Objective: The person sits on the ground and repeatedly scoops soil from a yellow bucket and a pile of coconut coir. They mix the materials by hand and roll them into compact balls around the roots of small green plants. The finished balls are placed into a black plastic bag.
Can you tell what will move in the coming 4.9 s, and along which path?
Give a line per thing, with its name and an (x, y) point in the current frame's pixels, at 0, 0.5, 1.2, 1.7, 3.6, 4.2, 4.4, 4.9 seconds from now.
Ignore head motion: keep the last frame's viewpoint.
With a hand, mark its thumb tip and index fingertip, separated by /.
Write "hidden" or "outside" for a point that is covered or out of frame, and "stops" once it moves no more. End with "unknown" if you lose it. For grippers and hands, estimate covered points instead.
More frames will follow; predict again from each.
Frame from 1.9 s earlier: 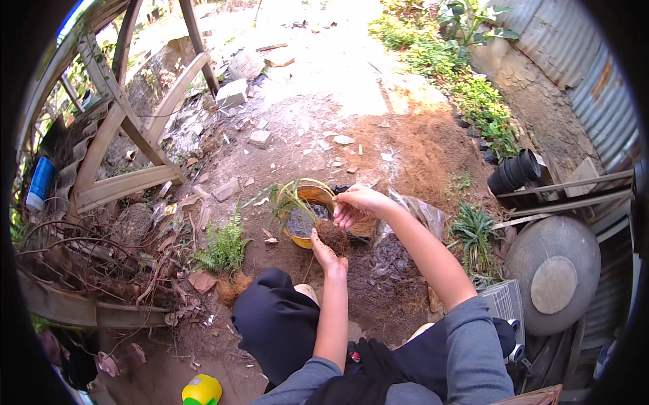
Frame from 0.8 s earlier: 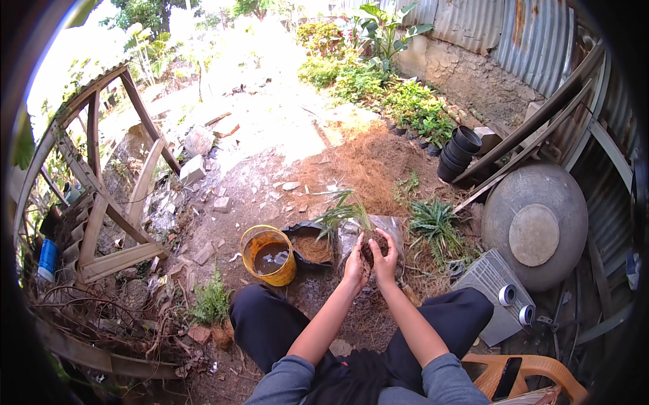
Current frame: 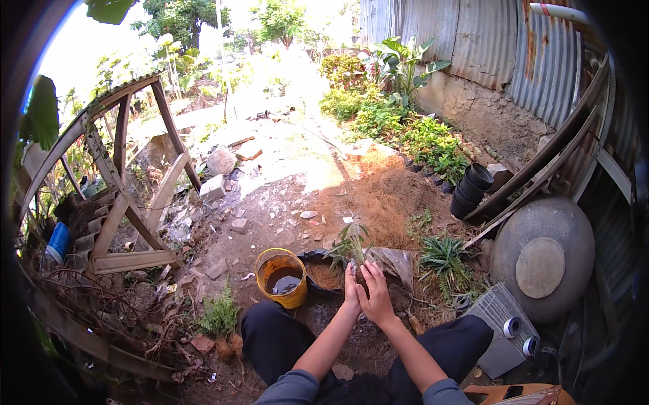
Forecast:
small green plant with soil root ball: (360, 271) (384, 268) (363, 268) (380, 271) (372, 268) (382, 272) (378, 273) (375, 275)
left hand: (353, 266)/(368, 260) (375, 266)/(382, 262) (359, 265)/(373, 262) (364, 265)/(375, 262) (366, 263)/(380, 258) (371, 261)/(384, 256) (368, 258)/(382, 255) (371, 262)/(382, 257)
right hand: (359, 285)/(365, 266) (390, 269)/(396, 259) (365, 280)/(365, 266) (377, 275)/(386, 260) (373, 274)/(371, 263) (385, 275)/(392, 263) (375, 277)/(384, 263) (375, 273)/(374, 264)

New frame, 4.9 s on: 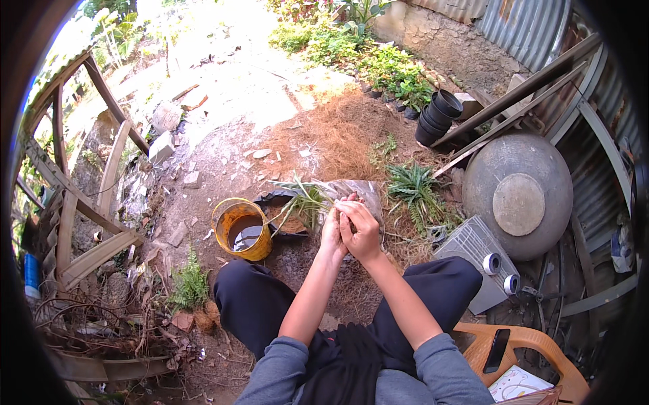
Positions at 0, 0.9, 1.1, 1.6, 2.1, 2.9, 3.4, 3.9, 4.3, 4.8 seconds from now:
small green plant with soil root ball: (342, 216) (342, 216) (338, 218) (337, 218) (338, 215) (352, 218) (336, 223) (332, 220) (350, 217) (324, 217)
left hand: (335, 201)/(348, 193) (325, 199)/(340, 193) (325, 201)/(339, 198) (326, 204)/(344, 199) (323, 203)/(337, 194) (332, 203)/(348, 195) (322, 204)/(337, 201) (324, 206)/(341, 198) (325, 205)/(337, 200) (309, 202)/(322, 196)
right hand: (342, 216)/(340, 205) (362, 204)/(354, 195) (343, 229)/(345, 206) (338, 228)/(338, 210) (343, 222)/(348, 206) (351, 221)/(359, 203) (348, 221)/(350, 204) (336, 229)/(334, 210) (353, 222)/(360, 206) (344, 213)/(341, 200)

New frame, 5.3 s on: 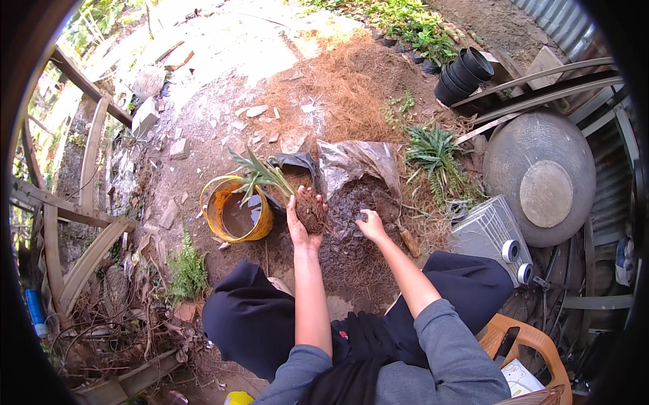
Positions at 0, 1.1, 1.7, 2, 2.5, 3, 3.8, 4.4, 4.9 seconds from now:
small green plant with soil root ball: (308, 209) (306, 212) (310, 213) (309, 213) (330, 208) (345, 195) (361, 204) (368, 206) (366, 209)
left hand: (292, 197)/(303, 185) (290, 202)/(300, 191) (292, 202)/(303, 192) (292, 202)/(303, 192) (311, 198)/(323, 189) (325, 175)/(341, 168) (349, 181)/(354, 173) (356, 184)/(367, 179) (351, 184)/(365, 175)
right hand: (360, 219)/(364, 209) (338, 205)/(344, 191) (352, 218)/(358, 199) (354, 228)/(352, 217) (386, 190)/(379, 191) (396, 164)/(381, 161) (369, 214)/(373, 196) (389, 221)/(389, 203) (380, 214)/(379, 202)

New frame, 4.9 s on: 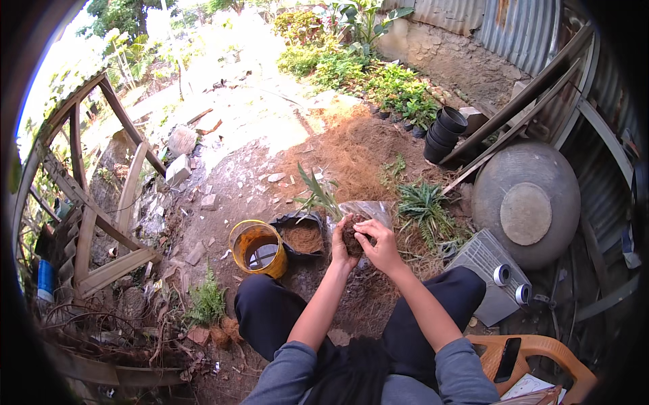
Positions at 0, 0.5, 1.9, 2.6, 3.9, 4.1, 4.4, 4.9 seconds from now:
right hand: (359, 234)/(358, 226) (359, 245)/(359, 236) (354, 228)/(358, 220) (347, 240)/(347, 221) (361, 227)/(362, 211) (356, 233)/(356, 214) (365, 227)/(367, 211) (365, 222)/(363, 209)

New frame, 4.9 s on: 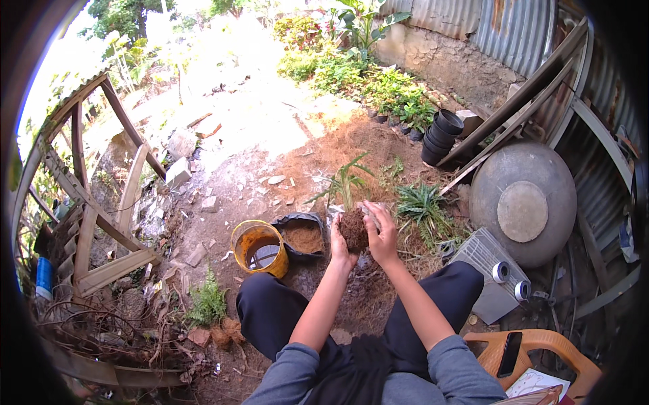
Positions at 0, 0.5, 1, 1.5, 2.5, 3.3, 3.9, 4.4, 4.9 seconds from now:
right hand: (368, 219)/(365, 206) (364, 230)/(366, 217) (354, 232)/(354, 218) (358, 233)/(363, 217) (349, 246)/(352, 229) (360, 230)/(362, 219) (362, 223)/(363, 210) (360, 233)/(367, 216) (351, 228)/(346, 216)

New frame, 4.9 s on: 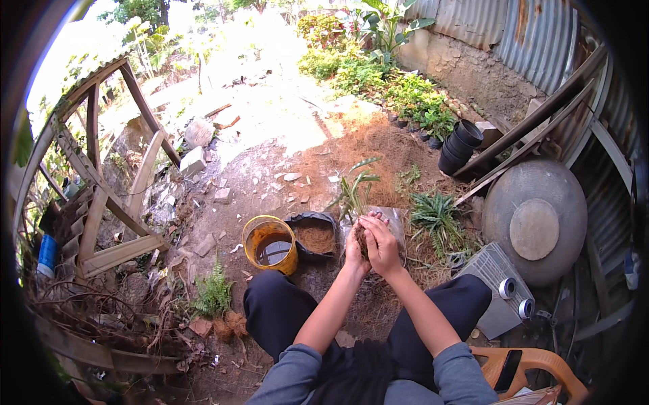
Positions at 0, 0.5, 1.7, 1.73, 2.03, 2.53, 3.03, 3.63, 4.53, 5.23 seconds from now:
small green plant with soil root ball: (363, 233) (378, 233) (374, 231) (372, 231) (361, 232) (354, 229) (352, 232) (359, 233) (362, 235) (368, 234)
left hand: (357, 221)/(372, 212) (357, 220)/(373, 214) (360, 217)/(376, 214) (359, 218)/(375, 214) (351, 218)/(369, 212) (337, 214)/(352, 207) (339, 216)/(352, 210) (351, 224)/(366, 217) (354, 219)/(366, 219) (355, 219)/(359, 212)
right hand: (367, 233)/(363, 221) (373, 237)/(386, 221) (371, 239)/(383, 218) (370, 240)/(380, 219) (367, 236)/(366, 218) (373, 250)/(373, 238) (367, 247)/(375, 234) (354, 246)/(356, 225) (364, 238)/(363, 221) (383, 239)/(377, 231)

